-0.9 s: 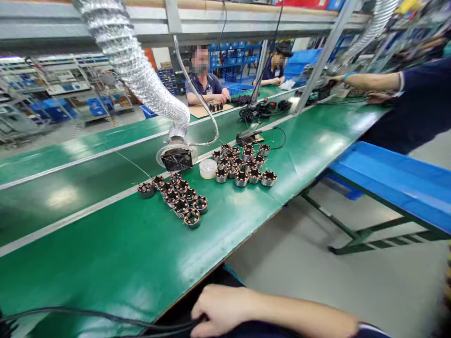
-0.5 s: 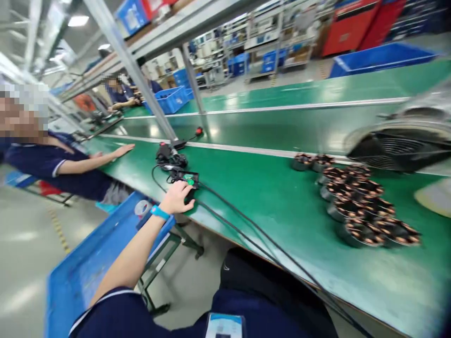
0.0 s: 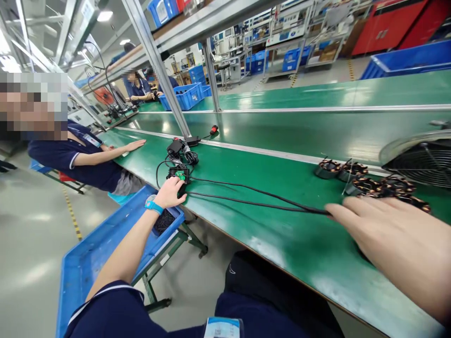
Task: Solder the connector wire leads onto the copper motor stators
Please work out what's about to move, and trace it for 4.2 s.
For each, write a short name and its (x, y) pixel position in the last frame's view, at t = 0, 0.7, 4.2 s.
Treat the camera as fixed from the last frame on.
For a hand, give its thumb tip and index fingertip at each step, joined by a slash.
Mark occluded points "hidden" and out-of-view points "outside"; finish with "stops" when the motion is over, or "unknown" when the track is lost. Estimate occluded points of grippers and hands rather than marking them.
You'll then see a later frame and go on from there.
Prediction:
black cable assembly with round connector cap: (275, 196) (326, 183) hidden
black cable assembly with round connector cap: (268, 206) (256, 209) (304, 252)
left hand: (187, 195)/(186, 184) (231, 193)/(232, 177) (216, 137)/(212, 135)
right hand: (359, 222)/(334, 224) (290, 185)/(284, 190) unknown

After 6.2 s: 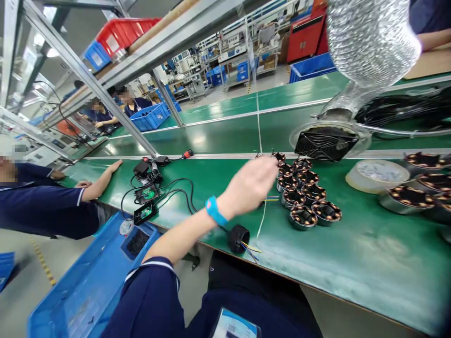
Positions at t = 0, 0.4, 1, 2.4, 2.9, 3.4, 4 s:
grey soldering iron: hidden (424, 263) (366, 229) (337, 215) (267, 189) (266, 188) (273, 190)
copper-wound motor stator: (263, 162) (263, 162) (262, 159) (266, 181) stops
black cable assembly with round connector cap: hidden (255, 196) (255, 196) (247, 191) (243, 194) stops
thin silver solder wire: (259, 131) (247, 152) (241, 143) (238, 145) (242, 135) (235, 131) (245, 139)
left hand: (271, 180)/(277, 173) (286, 267)/(290, 249) (268, 165)/(262, 158) (255, 182)/(257, 187) (253, 186)/(255, 185) (248, 184)/(249, 194) (253, 184)/(252, 189)

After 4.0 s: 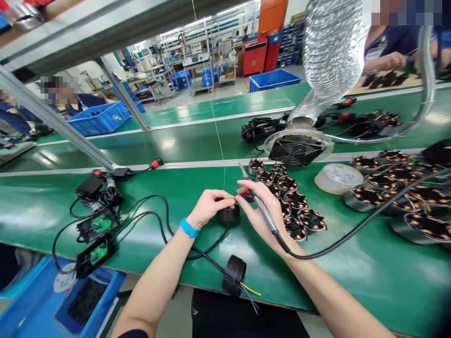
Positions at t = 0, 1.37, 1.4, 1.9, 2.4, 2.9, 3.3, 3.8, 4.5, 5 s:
grey soldering iron: (263, 208) (266, 204) (266, 204) (257, 204) (251, 209) (259, 224) (259, 224) (262, 223) (259, 223) (282, 213)
copper-wound motor stator: (248, 194) (248, 194) (248, 194) (246, 192) (244, 198) (244, 209) (245, 209) (242, 210) (241, 211) (245, 209)
black cable assembly with round connector cap: (228, 214) (230, 212) (230, 212) (217, 202) (217, 207) (220, 227) (220, 228) (221, 229) (222, 217) (222, 205)
thin silver solder wire: (220, 146) (216, 147) (217, 147) (207, 143) (209, 143) (216, 150) (217, 153) (217, 155) (217, 153) (212, 148)
left hand: (238, 201)/(236, 205) (237, 198)/(236, 200) (237, 198)/(236, 199) (224, 188)/(224, 190) (227, 193)/(226, 197) (236, 215)/(233, 219) (237, 215)/(234, 220) (239, 219)/(235, 223) (238, 208)/(236, 214) (234, 195)/(231, 200)
right hand: (240, 196)/(237, 183) (239, 195)/(242, 182) (239, 195)/(242, 182) (248, 192)/(242, 180) (244, 201)/(238, 189) (235, 207)/(232, 196) (237, 209)/(233, 201) (240, 208)/(235, 200) (241, 207)/(231, 200) (257, 196)/(256, 183)

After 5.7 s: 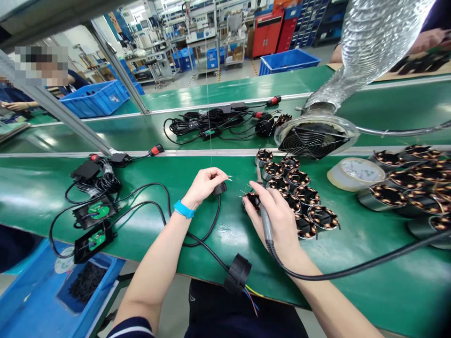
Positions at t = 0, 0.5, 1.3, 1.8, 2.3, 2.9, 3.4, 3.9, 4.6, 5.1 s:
grey soldering iron: (265, 214) (264, 215) (303, 214) (293, 217) (300, 213) (295, 214) (300, 215) (293, 215) (266, 208) (261, 211)
black cable assembly with round connector cap: (219, 188) (218, 193) (221, 202) (222, 202) (222, 201) (223, 202) (223, 202) (223, 202) (224, 205) (223, 207)
thin silver solder wire: (210, 131) (210, 131) (215, 140) (215, 142) (215, 142) (215, 143) (216, 143) (216, 144) (218, 146) (219, 148)
left hand: (230, 176)/(227, 180) (231, 181)/(227, 187) (234, 192)/(232, 197) (234, 192)/(232, 196) (234, 192)/(233, 197) (234, 191)/(233, 197) (235, 192)/(233, 197) (235, 192)/(234, 196) (237, 194)/(235, 199) (238, 197)/(235, 202)
right hand: (249, 198)/(251, 182) (248, 205)/(246, 185) (268, 195)/(261, 193) (257, 197)/(251, 196) (264, 195)/(256, 194) (260, 196)/(252, 195) (265, 196)/(257, 193) (262, 194)/(255, 188) (246, 194)/(240, 179) (244, 196)/(234, 185)

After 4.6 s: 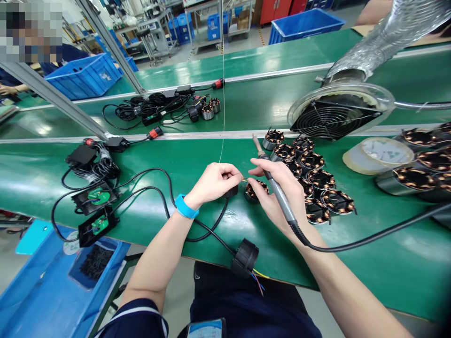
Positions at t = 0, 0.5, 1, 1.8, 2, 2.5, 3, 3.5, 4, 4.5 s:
grey soldering iron: (278, 192) (272, 196) (273, 199) (278, 198) (279, 198) (281, 193) (279, 199) (299, 202) (282, 199) (281, 199)
right hand: (255, 178)/(250, 161) (253, 180)/(243, 168) (253, 184)/(245, 172) (257, 182)/(249, 169) (257, 183)/(251, 169) (253, 184)/(256, 165) (253, 185)/(255, 168) (266, 180)/(268, 166) (256, 184)/(254, 166) (254, 186)/(250, 170)

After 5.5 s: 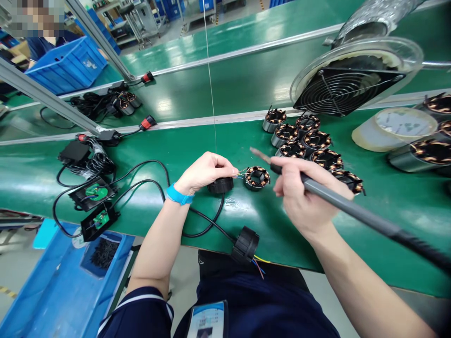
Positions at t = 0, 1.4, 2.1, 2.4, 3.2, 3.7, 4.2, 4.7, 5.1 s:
grey soldering iron: (324, 192) (333, 196) (326, 198) (307, 195) (273, 190) (271, 195) (279, 193) (281, 186) (282, 195)
right hand: (282, 166)/(268, 162) (292, 169)/(270, 172) (285, 168)/(265, 169) (271, 167)/(261, 160) (254, 174)/(242, 159) (253, 179)/(237, 165) (258, 179)/(249, 161) (264, 173)/(257, 156) (257, 182)/(261, 160)

